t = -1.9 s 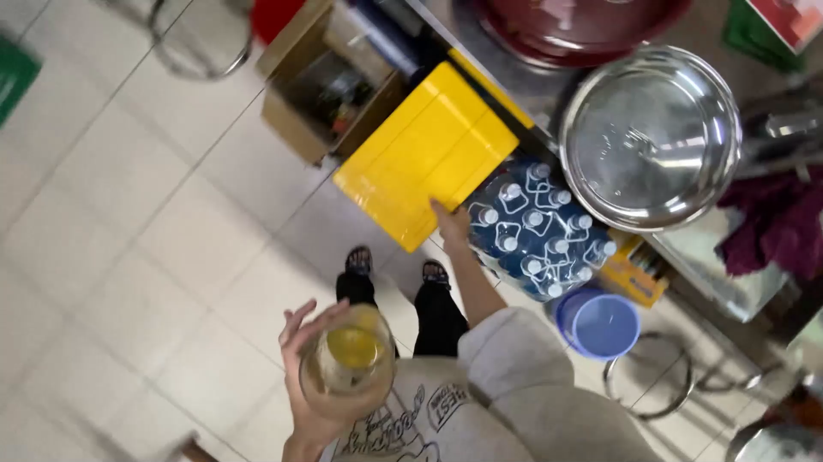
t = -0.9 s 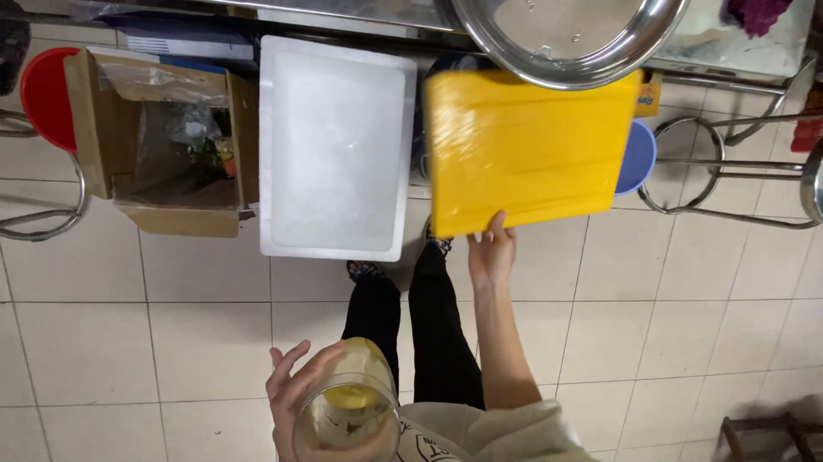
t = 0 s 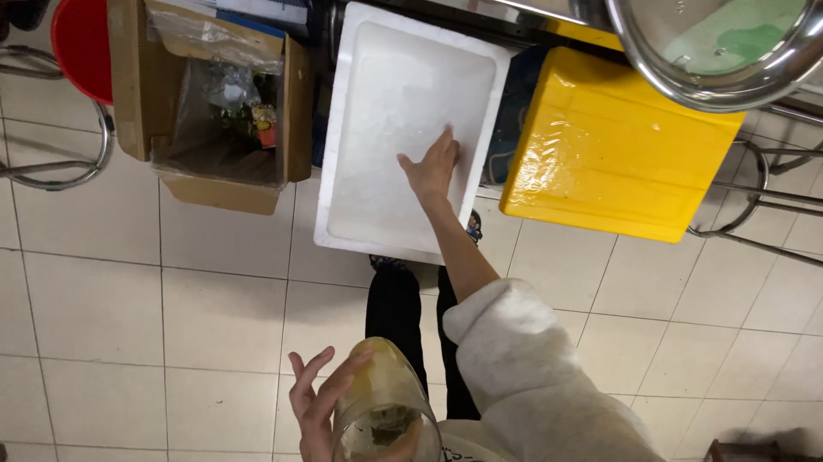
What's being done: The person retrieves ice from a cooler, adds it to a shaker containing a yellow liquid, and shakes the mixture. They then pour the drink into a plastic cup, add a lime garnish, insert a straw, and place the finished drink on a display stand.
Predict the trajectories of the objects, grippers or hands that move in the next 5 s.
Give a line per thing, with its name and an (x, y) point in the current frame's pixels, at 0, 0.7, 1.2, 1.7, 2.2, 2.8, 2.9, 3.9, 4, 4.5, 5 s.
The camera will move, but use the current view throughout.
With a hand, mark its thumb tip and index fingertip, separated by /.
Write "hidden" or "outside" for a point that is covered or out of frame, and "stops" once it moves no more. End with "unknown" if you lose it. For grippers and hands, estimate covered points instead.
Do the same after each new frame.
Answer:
yellow cooler lid: (620, 146) (620, 146) (620, 146) (620, 146) (620, 146) (620, 146) (620, 146) (620, 146) (620, 146) (620, 146) (444, 164)
clear plastic shaker body: (383, 408) (372, 396) (381, 397) (397, 402) (376, 357) (437, 256) (448, 261) (439, 271) (427, 277) (394, 341) (397, 381)
clear plastic scoop cup: hidden hidden hidden hidden (397, 208) (511, 315) (514, 322) (526, 324) (519, 267) (421, 150) hidden
left hand: (418, 414)/(349, 377) (336, 401)/(345, 376) (414, 405)/(354, 369) (429, 408)/(371, 372) (406, 369)/(352, 321) (446, 263)/(419, 217) (453, 265)/(430, 222) (451, 278)/(423, 233) (442, 285)/(406, 240) (421, 353)/(372, 307) (425, 383)/(374, 347)
right hand: (400, 155)/(451, 126) (397, 183)/(364, 148) (405, 180)/(377, 178) (421, 198)/(374, 210) (401, 231)/(383, 181) (487, 349)/(485, 278) (488, 348)/(491, 279) (524, 268)/(493, 270) (507, 226)/(487, 231) (564, 219)/(539, 226) (478, 257)/(478, 245)

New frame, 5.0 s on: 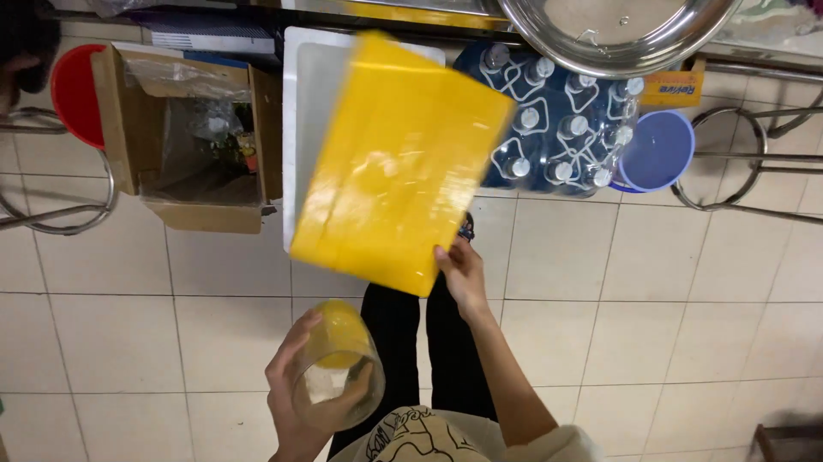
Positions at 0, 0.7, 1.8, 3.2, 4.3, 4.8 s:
yellow cooler lid: (399, 164) (353, 143) (366, 156) (366, 156) hidden hidden
clear plastic shaker body: (336, 366) (351, 382) outside outside outside outside
left hand: (371, 367)/(304, 334) (384, 389)/(328, 346) outside outside outside outside
right hand: (437, 248)/(438, 237) (417, 206)/(432, 176) (670, 437)/(665, 433) outside outside outside

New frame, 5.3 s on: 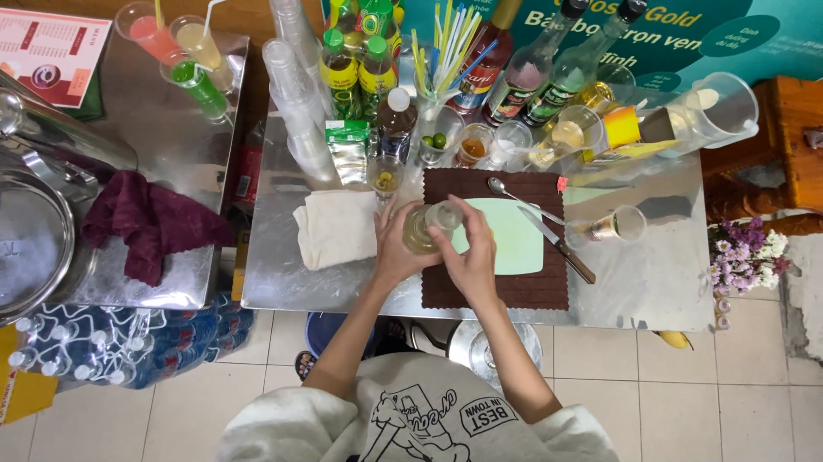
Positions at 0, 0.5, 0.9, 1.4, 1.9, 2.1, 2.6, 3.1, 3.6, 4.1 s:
clear plastic shaker body: (423, 230) (424, 231) (423, 234) (430, 261) (448, 380) (450, 402) (473, 412) outside (700, 438) (728, 429)
clear domed shaker lid: (441, 219) (428, 230) (428, 233) (434, 286) (451, 427) (453, 453) (473, 449) outside outside outside
left hand: (447, 250)/(422, 204) (444, 256)/(419, 205) (444, 256)/(420, 211) (421, 236)/(437, 242) (423, 327)/(450, 337) (444, 368)/(460, 368) (473, 366)/(486, 370) outside/(633, 369) (704, 384)/(641, 282) (736, 393)/(673, 300)
right hand: (430, 230)/(453, 196) (416, 236)/(431, 205) (426, 229)/(434, 199) (432, 309)/(448, 253) outside/(481, 390) outside/(485, 417) outside/(506, 413) outside outside outside

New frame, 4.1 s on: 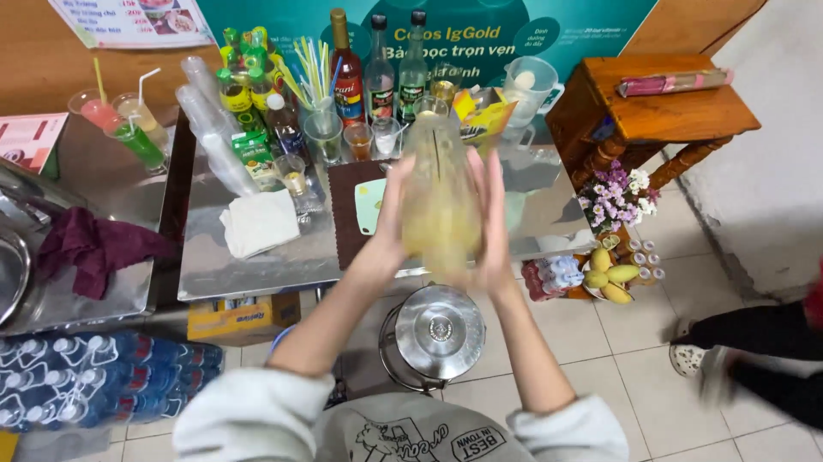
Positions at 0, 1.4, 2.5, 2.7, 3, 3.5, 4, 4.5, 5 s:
clear plastic shaker body: (440, 180) (493, 190) (440, 181) (430, 168) (425, 160) (420, 187) (420, 177) (423, 166) (431, 167)
clear domed shaker lid: (446, 252) (507, 247) (446, 280) (442, 222) (436, 202) (421, 282) (427, 238) (425, 254) (431, 274)
left hand: (426, 148)/(435, 148) (474, 155)/(490, 155) (433, 158)/(444, 146) (419, 132)/(440, 143) (411, 121)/(434, 131) (405, 152)/(402, 119) (406, 145)/(412, 141) (402, 134)/(402, 105) (412, 131)/(410, 105)
right hand: (427, 287)/(496, 153) (517, 298)/(549, 163) (428, 336)/(500, 165) (433, 261)/(477, 144) (431, 237)/(468, 127) (403, 318)/(477, 175) (407, 283)/(472, 146) (417, 299)/(478, 130) (412, 333)/(492, 147)

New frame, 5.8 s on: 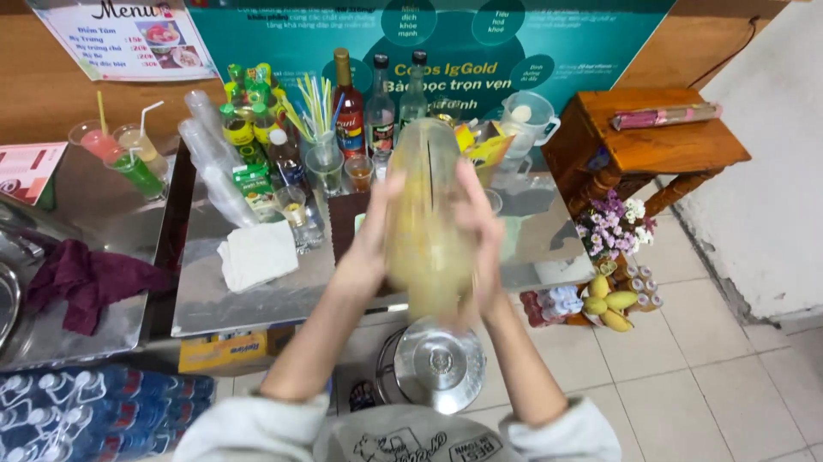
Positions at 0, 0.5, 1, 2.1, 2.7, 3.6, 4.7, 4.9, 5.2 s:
clear plastic shaker body: (427, 195) (437, 225) (434, 180) (431, 196) (425, 214) (487, 199) (494, 269) (514, 245) (453, 253)
clear domed shaker lid: (433, 282) (445, 330) (441, 253) (432, 306) (434, 210) (541, 149) (528, 251) (582, 229) (517, 213)
left hand: (407, 166)/(429, 167) (428, 207)/(414, 159) (423, 162)/(406, 139) (420, 184)/(405, 116) (402, 181)/(426, 190) (347, 322)/(351, 306) (358, 265)/(378, 277) (334, 257)/(364, 251) (321, 252)/(324, 216)
right hand: (460, 223)/(461, 163) (463, 266)/(459, 211) (440, 305)/(478, 181) (435, 362)/(477, 177) (429, 248)/(486, 183) (463, 194)/(576, 134) (469, 283)/(547, 237) (504, 260)/(570, 238) (469, 234)/(562, 195)

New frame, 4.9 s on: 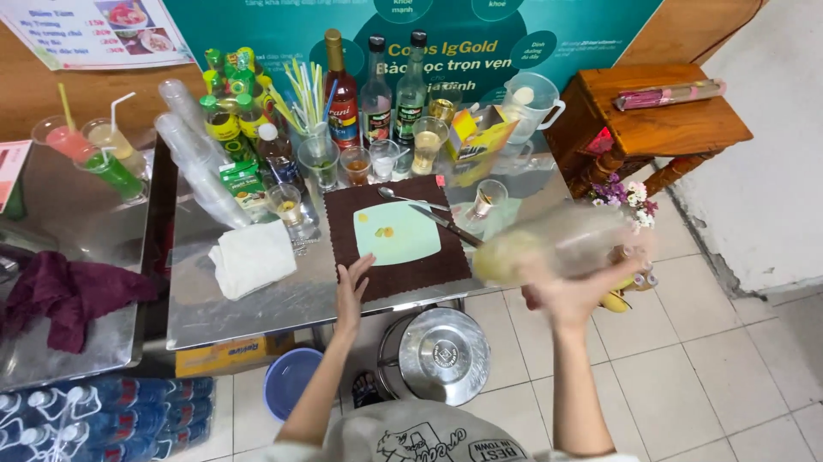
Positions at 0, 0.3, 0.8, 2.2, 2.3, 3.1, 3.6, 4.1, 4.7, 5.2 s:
clear plastic shaker body: (534, 250) (473, 265) (483, 234) (465, 274) (498, 234) (446, 291) (487, 235) (474, 279) (444, 319) (512, 250)
clear domed shaker lid: (607, 234) (542, 221) (555, 217) (543, 223) (578, 222) (511, 234) (565, 216) (541, 233) (505, 259) (597, 232)
left hand: (338, 265)/(368, 254) (330, 270)/(328, 226) (292, 281)/(271, 230) (299, 283)/(283, 233) (297, 284)/(283, 233) (292, 286)/(281, 238) (290, 288)/(276, 244) (295, 285)/(281, 243) (307, 279)/(295, 233) (310, 281)/(299, 234)
right hand: (523, 266)/(594, 243) (490, 245)/(591, 201) (520, 216)/(578, 213) (501, 234)/(575, 209) (530, 220)/(595, 213) (490, 241)/(552, 217) (525, 222)/(584, 214) (497, 248)/(567, 221) (466, 274)/(543, 232) (551, 228)/(619, 221)

